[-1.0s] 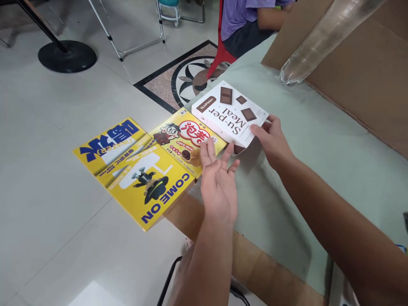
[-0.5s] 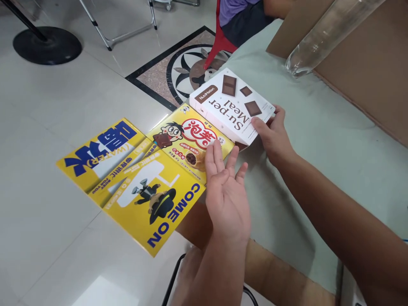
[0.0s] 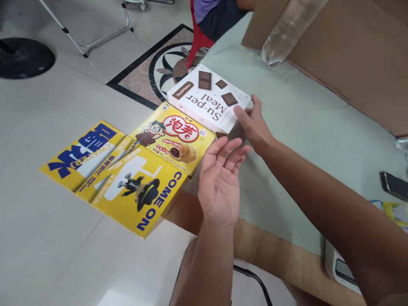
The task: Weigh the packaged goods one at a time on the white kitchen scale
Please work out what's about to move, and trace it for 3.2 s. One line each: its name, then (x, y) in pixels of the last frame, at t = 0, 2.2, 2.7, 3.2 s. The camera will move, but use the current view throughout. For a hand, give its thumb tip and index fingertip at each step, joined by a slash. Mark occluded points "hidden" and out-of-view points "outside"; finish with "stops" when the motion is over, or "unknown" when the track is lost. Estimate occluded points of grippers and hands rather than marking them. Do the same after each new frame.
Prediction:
white Su-per Meal box: (209, 99) (208, 87) stops

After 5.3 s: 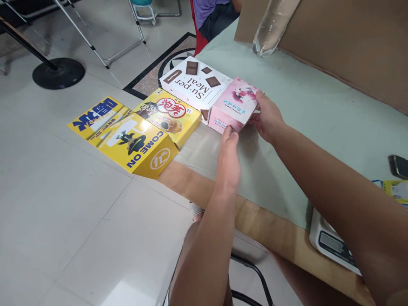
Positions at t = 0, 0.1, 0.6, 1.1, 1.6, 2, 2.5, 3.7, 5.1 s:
silver R&O toothpaste box: outside outside outside outside outside (403, 238) (385, 225) (219, 142) (224, 135)
left hand: (228, 131)/(236, 125) (226, 132)/(235, 133) (315, 166)/(303, 174) outside outside outside/(403, 186) (402, 184)/(376, 164) (213, 148)/(213, 143) outside
right hand: (256, 85)/(248, 99) (275, 86)/(262, 101) outside outside outside outside/(406, 252) (387, 262)/(391, 232) (240, 165)/(233, 160) outside

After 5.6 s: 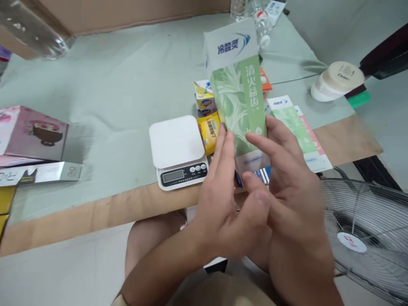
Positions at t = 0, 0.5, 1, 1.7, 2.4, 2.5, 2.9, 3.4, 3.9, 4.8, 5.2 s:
green toothpaste box: (239, 98) (172, 140) (160, 143) (29, 218) (44, 201) (46, 199) (39, 193) stops
green toothpaste box: (295, 132) (295, 132) (295, 132) (295, 132) (295, 132) (295, 132) (295, 132) (295, 132) (289, 129) (172, 138) (171, 145)
right hand: (244, 169)/(241, 135) (173, 177)/(173, 150) (160, 179)/(168, 151) (70, 226)/(37, 224) (68, 211)/(59, 208) (68, 209)/(59, 198) (46, 231)/(36, 210) (157, 223)/(155, 215) (304, 141)/(311, 131) (171, 176)/(176, 148) (165, 176)/(177, 145)

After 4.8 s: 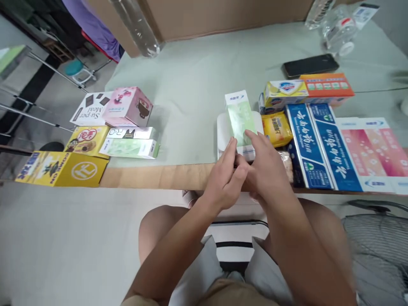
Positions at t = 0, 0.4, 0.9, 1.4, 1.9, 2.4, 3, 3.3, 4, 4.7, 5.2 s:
green toothpaste box: (242, 123) (237, 128) (197, 138) (125, 173) (129, 167) (125, 163) stops
pink toothpaste box: (390, 153) (390, 153) (390, 153) (390, 153) (390, 153) (390, 153) (390, 153) (389, 148) (369, 84) (242, 124) (236, 127)
left hand: (247, 163)/(239, 138) (221, 162)/(222, 137) (123, 163)/(125, 166) unknown
right hand: (238, 154)/(243, 133) (241, 149)/(253, 127) (207, 171)/(206, 148) (141, 186)/(132, 179) (149, 177)/(145, 172) (182, 190)/(194, 207) outside outside/(405, 140) unknown

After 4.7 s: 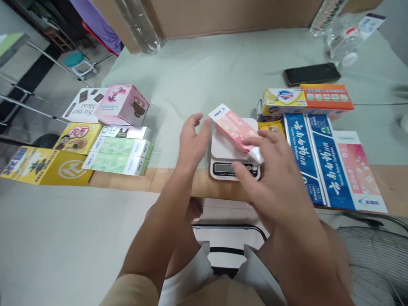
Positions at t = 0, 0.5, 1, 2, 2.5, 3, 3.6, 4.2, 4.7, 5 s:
pink toothpaste box: (236, 133) (229, 135) (221, 136) (151, 109) (150, 105) stops
pink toothpaste box: (358, 170) (358, 170) (358, 170) (358, 170) (358, 170) (358, 170) (358, 170) (370, 161) (312, 113) (236, 145)
left hand: (208, 120)/(205, 117) (199, 153)/(200, 148) (177, 142)/(177, 139) (134, 134)/(125, 126) (132, 136)/(123, 127) (161, 137)/(175, 135) (355, 161)/(354, 158) outside/(394, 127) (324, 79)/(306, 84) (222, 113)/(219, 119)
right hand: (236, 163)/(238, 145) (228, 160)/(234, 144) (213, 155)/(222, 137) (147, 129)/(150, 111) (141, 126)/(148, 110) (231, 168)/(227, 155) (394, 180)/(386, 155) (398, 177)/(397, 146) (359, 184)/(349, 145) (239, 170)/(238, 149)

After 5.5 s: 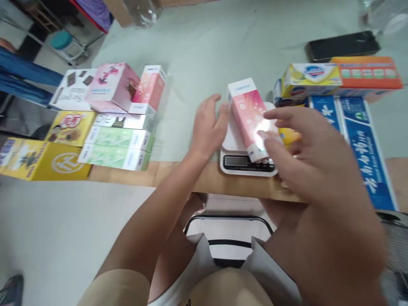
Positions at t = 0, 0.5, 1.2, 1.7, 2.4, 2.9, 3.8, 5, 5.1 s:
pink toothpaste box: (251, 119) (252, 123) (114, 114) (127, 121) (119, 117) stops
blue toothpaste box: (368, 153) (368, 153) (368, 153) (368, 153) (368, 153) (368, 153) (365, 148) (249, 107) (251, 111)
left hand: (225, 103)/(223, 99) (192, 143)/(199, 132) (86, 154)/(75, 136) (115, 148)/(106, 134) (120, 165)/(104, 185) (347, 186)/(330, 194) (391, 220)/(401, 200) (252, 180)/(270, 171) (254, 181)/(273, 172)
right hand: (267, 137)/(261, 116) (243, 144)/(251, 121) (111, 146)/(92, 130) (126, 138)/(118, 129) (156, 198)/(160, 218) outside (388, 169)/(364, 168) (241, 152)/(258, 125) (243, 147)/(259, 126)

